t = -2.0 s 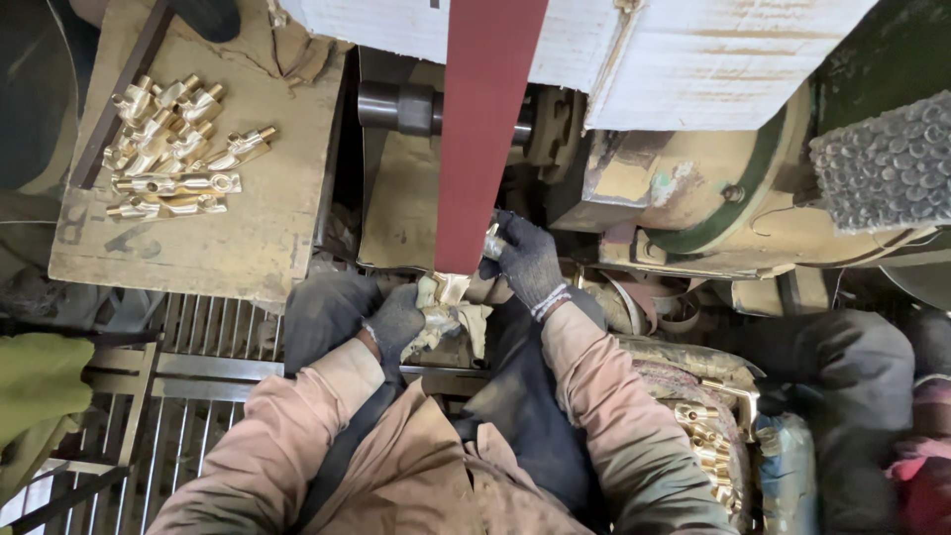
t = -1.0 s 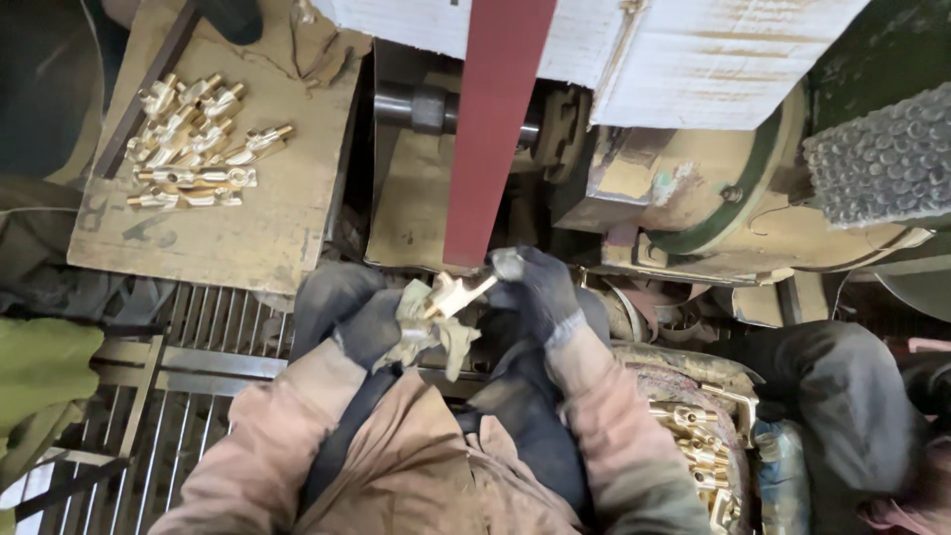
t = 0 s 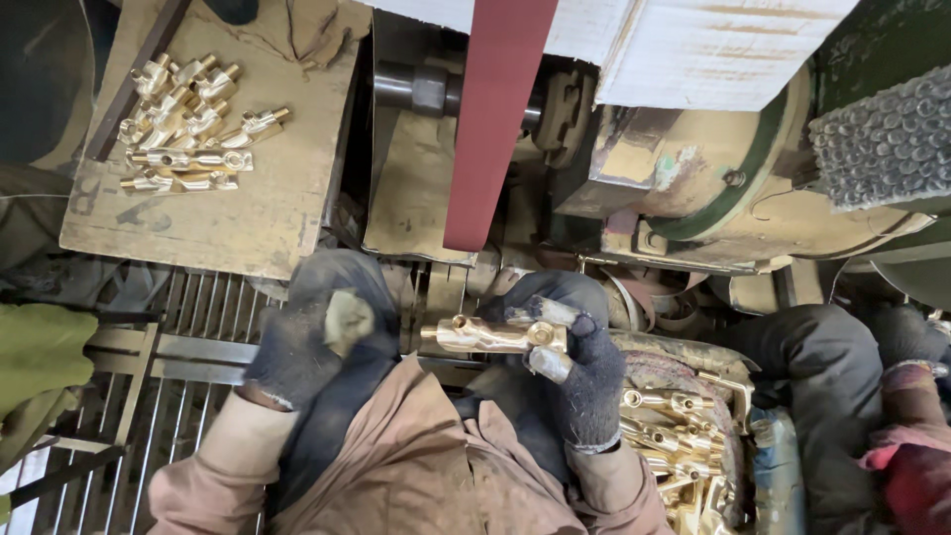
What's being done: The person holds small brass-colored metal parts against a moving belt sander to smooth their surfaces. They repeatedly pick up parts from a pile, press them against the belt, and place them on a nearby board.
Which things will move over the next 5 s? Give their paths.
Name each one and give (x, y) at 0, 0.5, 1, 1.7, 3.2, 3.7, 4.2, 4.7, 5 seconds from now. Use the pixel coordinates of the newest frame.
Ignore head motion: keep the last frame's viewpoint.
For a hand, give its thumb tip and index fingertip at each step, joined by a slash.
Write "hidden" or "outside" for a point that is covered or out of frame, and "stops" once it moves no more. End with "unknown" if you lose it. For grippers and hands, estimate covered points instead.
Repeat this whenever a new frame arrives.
brass valve part: (493, 336) (454, 318) (442, 253) (433, 234) (424, 243) (505, 351) (467, 362) (469, 275) (470, 260)
dirty yellowish rag: (346, 320) (375, 306) (384, 250) (403, 250) (393, 263) (443, 382) (401, 343) (396, 283) (401, 267)
left hand: (368, 318)/(362, 300) (401, 327)/(411, 293) (417, 242)/(412, 211) (427, 221)/(431, 217) (415, 219)/(429, 234) (458, 409)/(466, 369) (417, 336)/(432, 328) (418, 289)/(421, 268) (426, 266)/(428, 249)
right hand: (537, 348)/(536, 306) (504, 345)/(503, 295) (480, 272)/(481, 248) (486, 232)/(481, 243) (472, 256)/(467, 261) (518, 333)/(483, 330) (512, 395)/(491, 350) (494, 297)/(502, 256) (489, 271)/(494, 239)

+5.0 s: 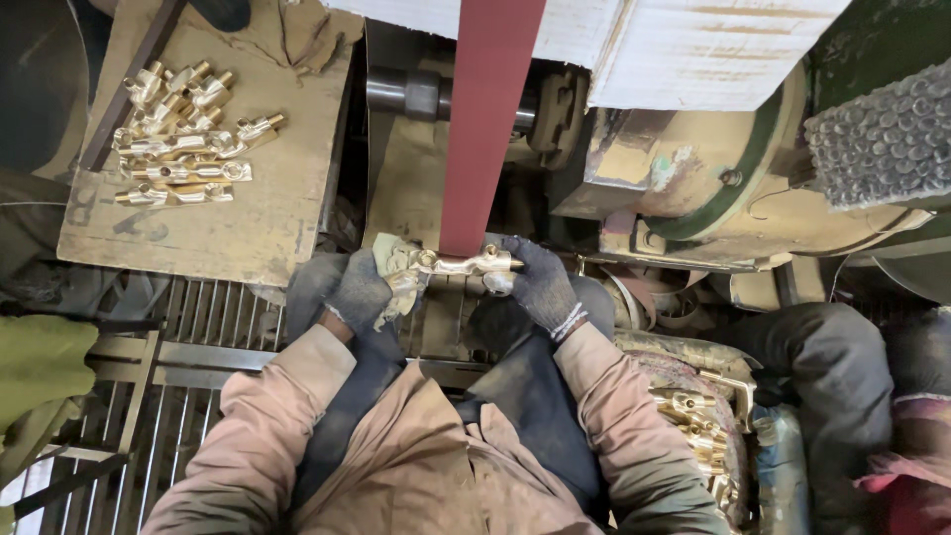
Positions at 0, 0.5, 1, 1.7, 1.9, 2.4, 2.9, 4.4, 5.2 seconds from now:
brass valve part: (467, 265) (472, 259) (465, 257) (472, 255) (472, 257) (482, 254) (471, 291) (481, 334) (639, 401)
dirty yellowish rag: (397, 273) (406, 269) (413, 268) (414, 268) (407, 271) (418, 273) (409, 302) (422, 314) (428, 308)
left hand: (422, 272)/(424, 254) (427, 255)/(428, 247) (432, 239)/(442, 244) (431, 248)/(438, 246) (426, 259)/(433, 245) (431, 254)/(438, 255) (430, 300)/(436, 295) (441, 320)/(453, 295) (442, 305)/(446, 295)
right hand: (485, 276)/(490, 243) (490, 260)/(490, 242) (486, 241)/(486, 247) (494, 237)/(488, 242) (498, 254)/(494, 239) (504, 235)/(493, 244) (515, 291)/(506, 284) (508, 378)/(491, 337) (658, 441)/(638, 429)

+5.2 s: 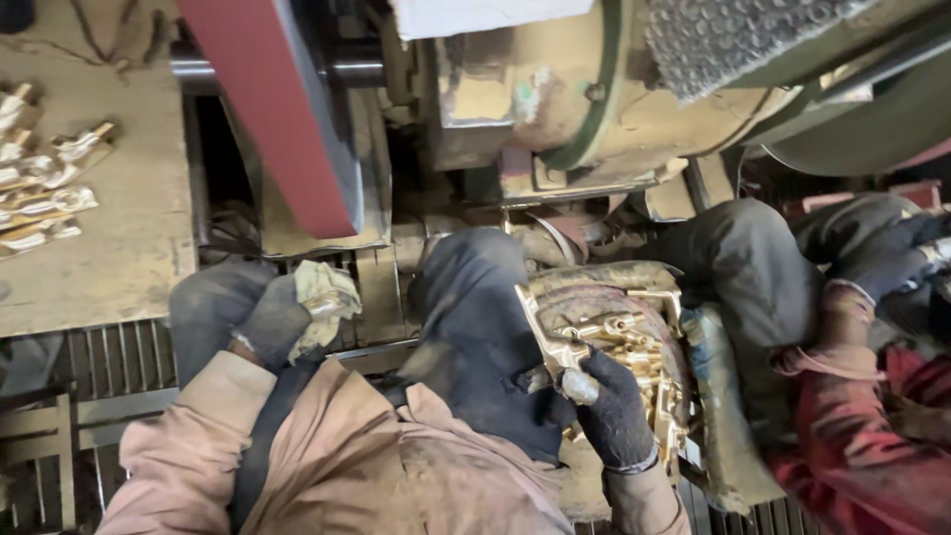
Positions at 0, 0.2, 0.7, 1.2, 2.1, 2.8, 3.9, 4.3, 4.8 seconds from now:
brass valve part: (551, 340) (572, 345) (617, 392) (619, 397) hidden hidden hidden hidden hidden
brass valve part: (30, 238) (30, 238) (30, 238) (30, 238) (30, 238) (34, 242) (371, 335) (416, 320) (391, 248)
dirty yellowish rag: (321, 302) (326, 302) (329, 303) (329, 305) (155, 276) hidden (234, 363) (296, 349) (308, 279)
left hand: (335, 294)/(339, 282) (336, 296)/(338, 285) (335, 297)/(333, 286) (334, 297)/(330, 286) (183, 269)/(162, 261) outside (279, 364)/(246, 333) (329, 363)/(323, 329) (343, 278)/(338, 254)
right hand: (569, 376)/(553, 368) (599, 388)/(579, 379) (636, 418)/(636, 387) (662, 419)/(660, 397) (422, 315)/(415, 287) (413, 291)/(407, 266) (350, 379)/(343, 301) (411, 341)/(399, 280) (377, 263)/(378, 214)

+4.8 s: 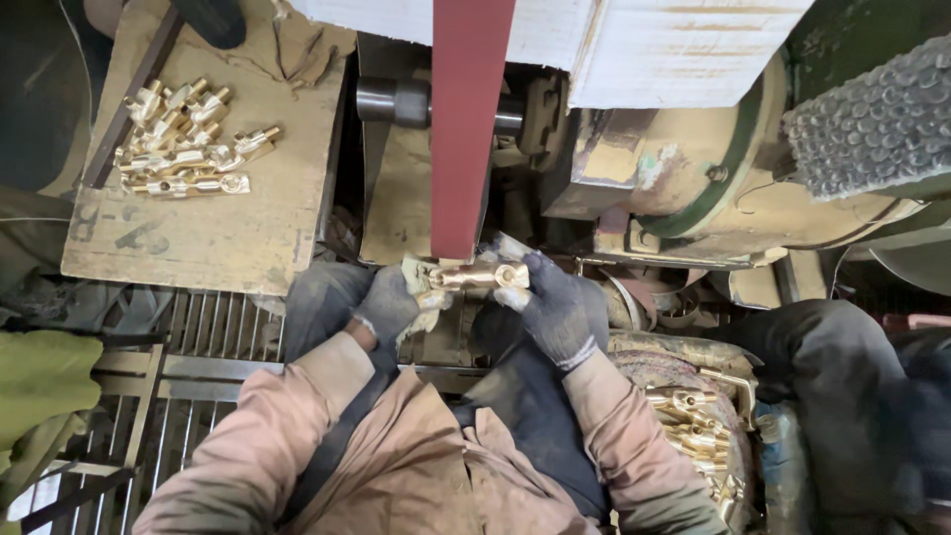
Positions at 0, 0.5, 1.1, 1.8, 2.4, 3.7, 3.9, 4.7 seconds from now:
brass valve part: (475, 276) (468, 263) (458, 258) (447, 260) (444, 265) (421, 262) (424, 256) (425, 249)
dirty yellowish rag: (422, 290) (425, 284) (433, 295) (429, 297) (416, 299) (369, 271) (374, 267) (386, 265)
left hand: (453, 295)/(451, 273) (453, 283)/(447, 274) (457, 287)/(461, 271) (459, 284)/(468, 278) (436, 276)/(452, 266) (399, 260)/(401, 229) (408, 247)/(407, 232) (408, 241)/(413, 231)
right hand: (496, 289)/(505, 246) (487, 269)/(503, 250) (478, 242)/(487, 219) (473, 201)/(467, 203) (465, 221)/(462, 240) (470, 281)/(465, 259) (472, 268)/(463, 254) (476, 251)/(468, 250)

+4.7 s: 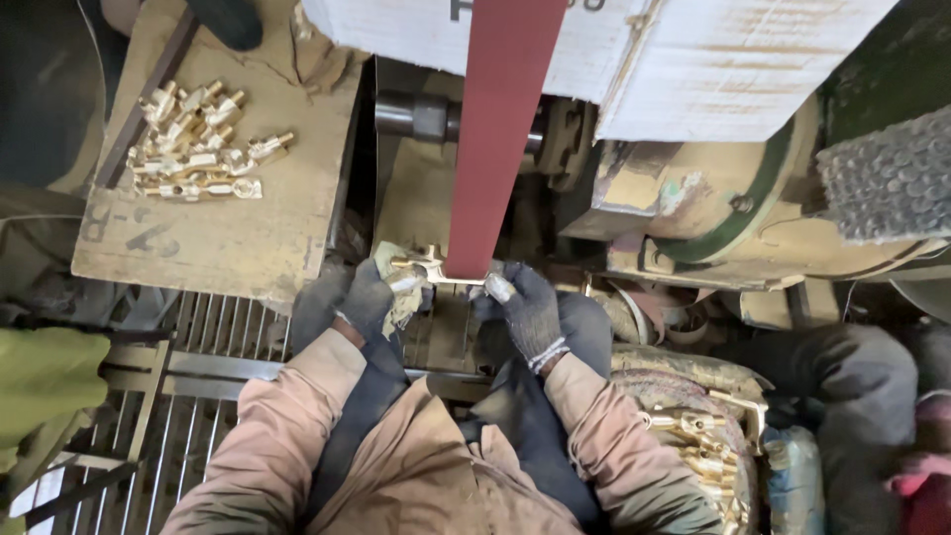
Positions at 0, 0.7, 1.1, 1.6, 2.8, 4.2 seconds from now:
brass valve part: (441, 273) (444, 277) (436, 266) (450, 300) (480, 430) (480, 284)
dirty yellowish rag: (400, 285) (396, 288) (399, 284) (389, 317) (417, 371) (434, 298)
left hand: (423, 263)/(428, 251) (414, 265)/(422, 254) (421, 250)/(426, 249) (404, 290)/(425, 286) (402, 366)/(430, 374) (439, 280)/(440, 271)
right hand: (491, 275)/(483, 272) (485, 292)/(486, 273) (482, 285)/(477, 281) (493, 311)/(487, 298) (489, 413)/(471, 401) (492, 288)/(499, 263)

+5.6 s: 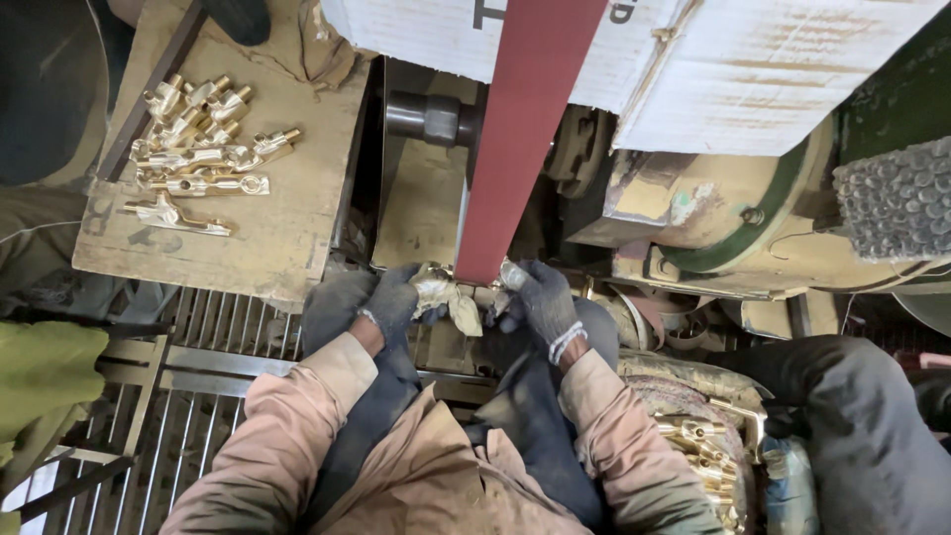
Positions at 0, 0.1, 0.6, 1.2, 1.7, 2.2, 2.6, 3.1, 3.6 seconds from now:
brass valve part: (481, 284) (481, 286) (482, 283) (482, 307) (506, 380) (502, 305) (500, 297) (484, 286) (487, 308)
dirty yellowish rag: (447, 299) (447, 301) (448, 303) (446, 328) (449, 365) (455, 314) (457, 308) (444, 308) (438, 315)
left hand: (452, 274)/(457, 270) (453, 278)/(458, 271) (449, 281)/(455, 273) (445, 310)/(453, 303) (445, 378)/(460, 352) (459, 300)/(468, 290) (456, 289)/(466, 279) (442, 288)/(453, 276) (436, 297)/(448, 289)
right hand: (507, 267)/(502, 274) (506, 261)/(502, 271) (514, 266)/(505, 267) (528, 302)/(517, 300) (550, 390)/(531, 362) (529, 324)/(528, 298) (527, 311)/(524, 290) (517, 284)/(510, 271) (508, 317)/(499, 308)

